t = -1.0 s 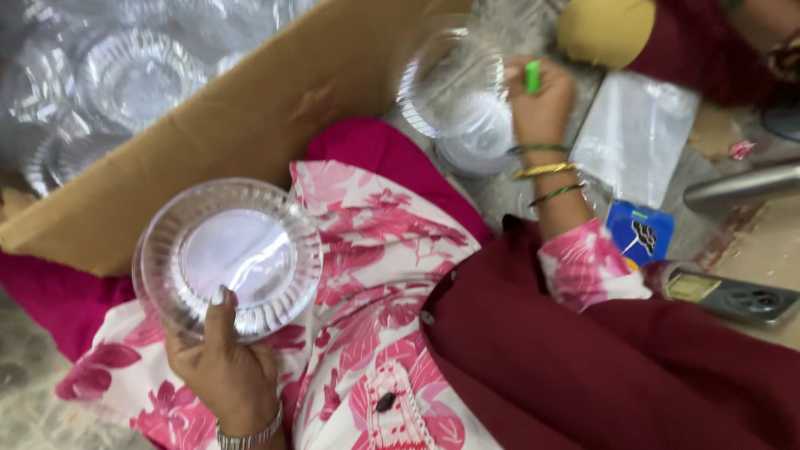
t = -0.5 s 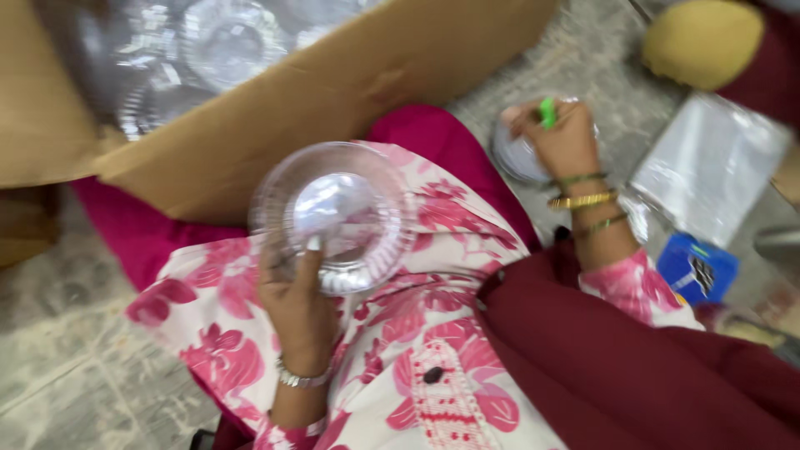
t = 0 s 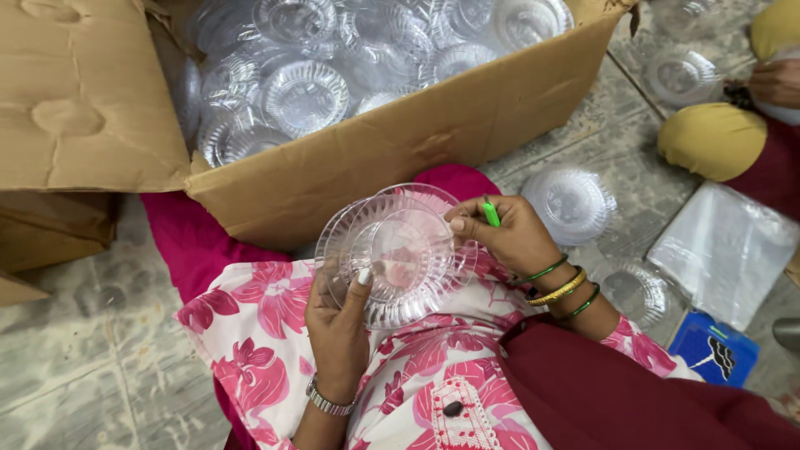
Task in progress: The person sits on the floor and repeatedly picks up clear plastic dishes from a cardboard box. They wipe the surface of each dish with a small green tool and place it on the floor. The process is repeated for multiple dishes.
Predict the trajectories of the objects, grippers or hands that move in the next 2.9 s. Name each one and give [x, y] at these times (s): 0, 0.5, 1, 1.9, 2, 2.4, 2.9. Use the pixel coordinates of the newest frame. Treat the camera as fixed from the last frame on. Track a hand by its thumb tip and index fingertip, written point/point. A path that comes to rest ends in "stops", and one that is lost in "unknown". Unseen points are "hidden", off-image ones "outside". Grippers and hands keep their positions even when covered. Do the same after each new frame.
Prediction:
small green tool: [491, 214] [529, 209] [490, 237] [429, 256] [433, 257] [447, 269] [448, 260]
small stack of clear plastic dishes: [382, 262] [379, 270] [407, 276] [409, 334] [412, 334] [417, 341] [411, 339]
clear plastic dish: [415, 244] [445, 218] hidden hidden hidden hidden hidden
left hand: [360, 277]/[352, 254] [350, 275]/[344, 251] [369, 275]/[367, 251] [408, 269]/[407, 281] [415, 269]/[412, 281] [425, 276]/[426, 280] [408, 273]/[406, 284]
right hand: [456, 223]/[451, 220] [495, 201]/[485, 200] [454, 238]/[454, 236] [425, 241]/[441, 263] [428, 243]/[448, 262] [443, 262]/[469, 263] [446, 252]/[458, 264]

